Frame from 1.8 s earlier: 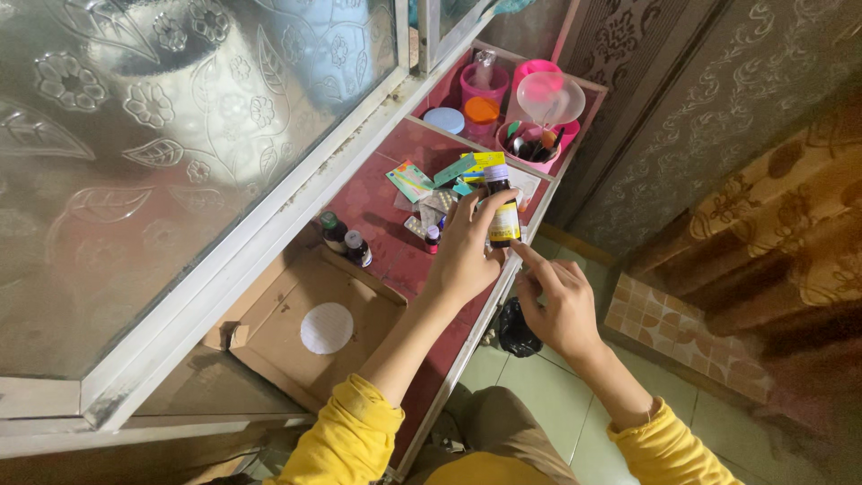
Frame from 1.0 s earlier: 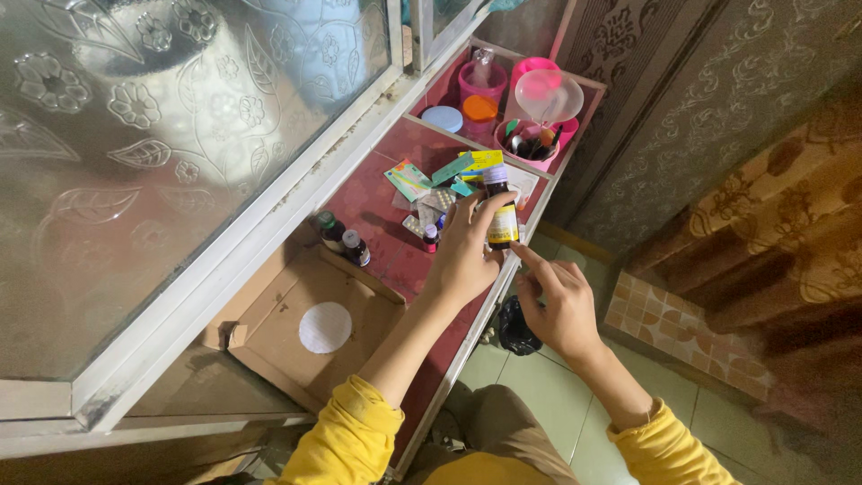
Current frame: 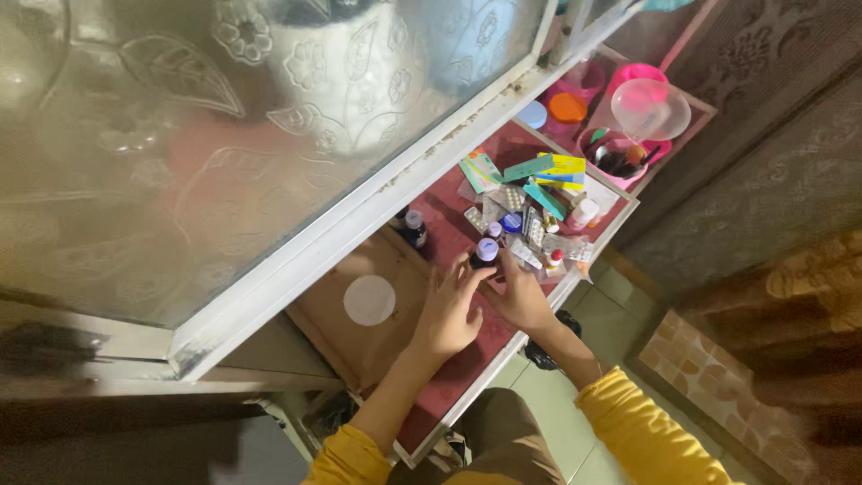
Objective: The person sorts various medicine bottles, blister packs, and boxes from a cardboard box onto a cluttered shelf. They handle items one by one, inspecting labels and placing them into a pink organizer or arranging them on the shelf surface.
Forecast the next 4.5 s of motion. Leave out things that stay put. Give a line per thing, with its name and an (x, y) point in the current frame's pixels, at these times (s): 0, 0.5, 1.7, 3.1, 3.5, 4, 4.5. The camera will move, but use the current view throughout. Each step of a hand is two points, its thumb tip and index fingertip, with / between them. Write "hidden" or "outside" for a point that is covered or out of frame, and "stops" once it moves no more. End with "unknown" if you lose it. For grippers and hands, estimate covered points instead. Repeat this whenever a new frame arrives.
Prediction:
dark medicine bottle with yellow label and lilac cap: (485, 256) (435, 238) (433, 252) stops
small dark bottle with red-pink label: (494, 234) (494, 234) (494, 234) (586, 286) (586, 295) stops
left hand: (478, 310)/(489, 269) (420, 322)/(420, 281) (499, 297)/(500, 248) (564, 320)/(574, 250) (575, 332)/(583, 274) (576, 330)/(580, 280) (557, 330)/(582, 264)
right hand: (479, 285)/(491, 255) (432, 258)/(443, 232) (544, 289)/(542, 262) (599, 311)/(600, 294) (605, 318)/(594, 301) (588, 313)/(596, 290) (580, 318)/(605, 293)

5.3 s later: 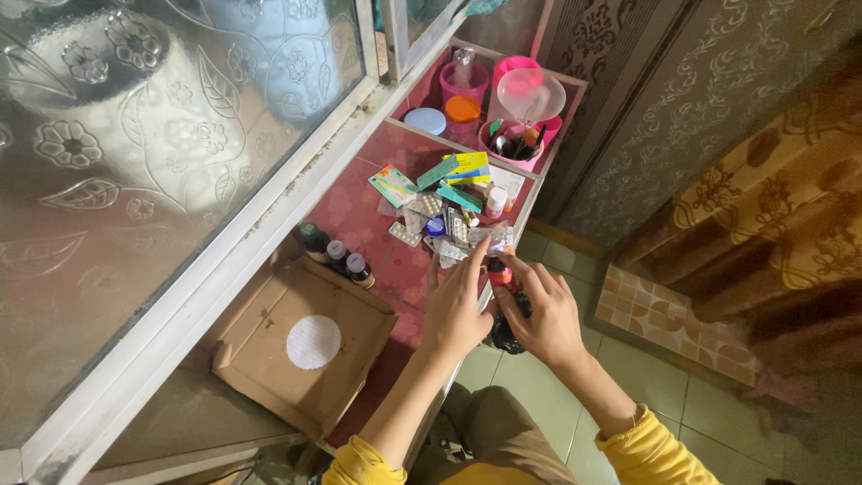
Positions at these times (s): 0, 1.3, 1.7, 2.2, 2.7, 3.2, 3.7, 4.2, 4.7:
small dark bottle with red-pink label: (501, 269) (503, 270) (501, 265) (503, 264) (504, 263) (502, 264) (495, 280) (437, 292) (397, 273)
left hand: (487, 301)/(483, 235) (496, 299)/(492, 238) (499, 296)/(487, 233) (499, 295)/(489, 229) (501, 294)/(491, 228) (503, 293)/(488, 231) (485, 312)/(482, 251) (445, 333)/(425, 284) (403, 337)/(392, 305)
right hand: (498, 290)/(505, 256) (501, 295)/(508, 260) (502, 292)/(514, 252) (507, 288)/(520, 245) (504, 290)/(515, 246) (502, 293)/(513, 248) (492, 302)/(507, 258) (434, 309)/(441, 276) (394, 289)/(392, 268)

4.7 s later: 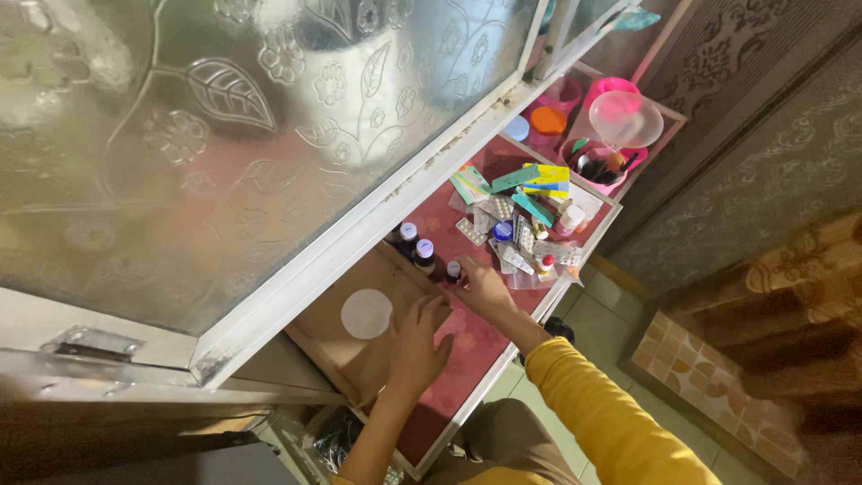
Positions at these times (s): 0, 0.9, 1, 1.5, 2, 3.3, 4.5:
pink medicine bottle with white cap: (570, 221) (570, 221) (570, 221) (570, 221) hidden (611, 195) (645, 227)
left hand: (452, 338)/(449, 305) (463, 334)/(456, 296) (475, 330)/(467, 293) (552, 313)/(556, 279) (588, 248)/(602, 215) (619, 182)/(612, 160) (638, 238)/(649, 203)
right hand: (448, 288)/(452, 268) (458, 287)/(452, 263) (475, 283)/(464, 263) (583, 290)/(583, 274) (640, 273)/(639, 256) (615, 219)/(624, 194) (652, 241)/(661, 189)

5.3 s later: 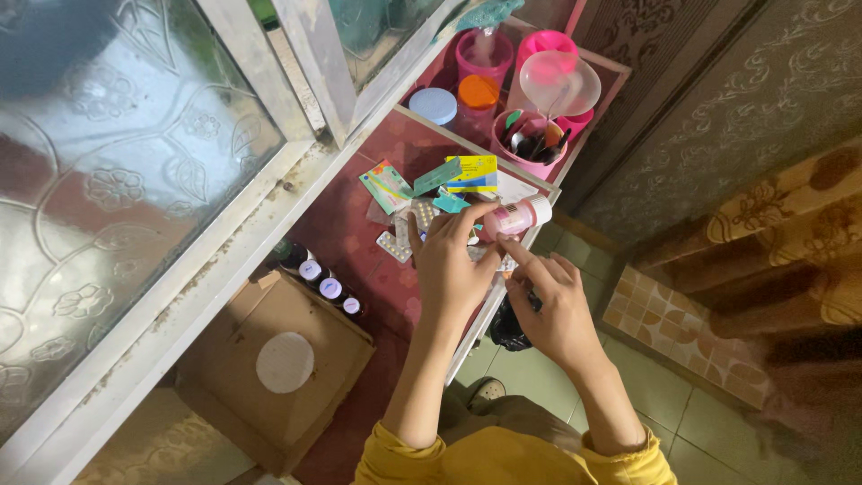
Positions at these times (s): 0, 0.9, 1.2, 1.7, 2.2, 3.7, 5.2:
pink medicine bottle with white cap: (516, 217) (534, 226) (527, 221) (528, 219) (534, 219) (533, 250) (377, 332)
left hand: (502, 242)/(494, 208) (515, 253)/(514, 214) (517, 244)/(505, 211) (511, 246)/(505, 206) (515, 241)/(510, 205) (528, 270)/(515, 260) (382, 354)/(368, 322)
right hand: (510, 285)/(505, 238) (514, 285)/(512, 238) (524, 277)/(526, 238) (529, 275)/(533, 233) (531, 272)/(532, 238) (537, 280)/(547, 238) (392, 343)/(382, 308)

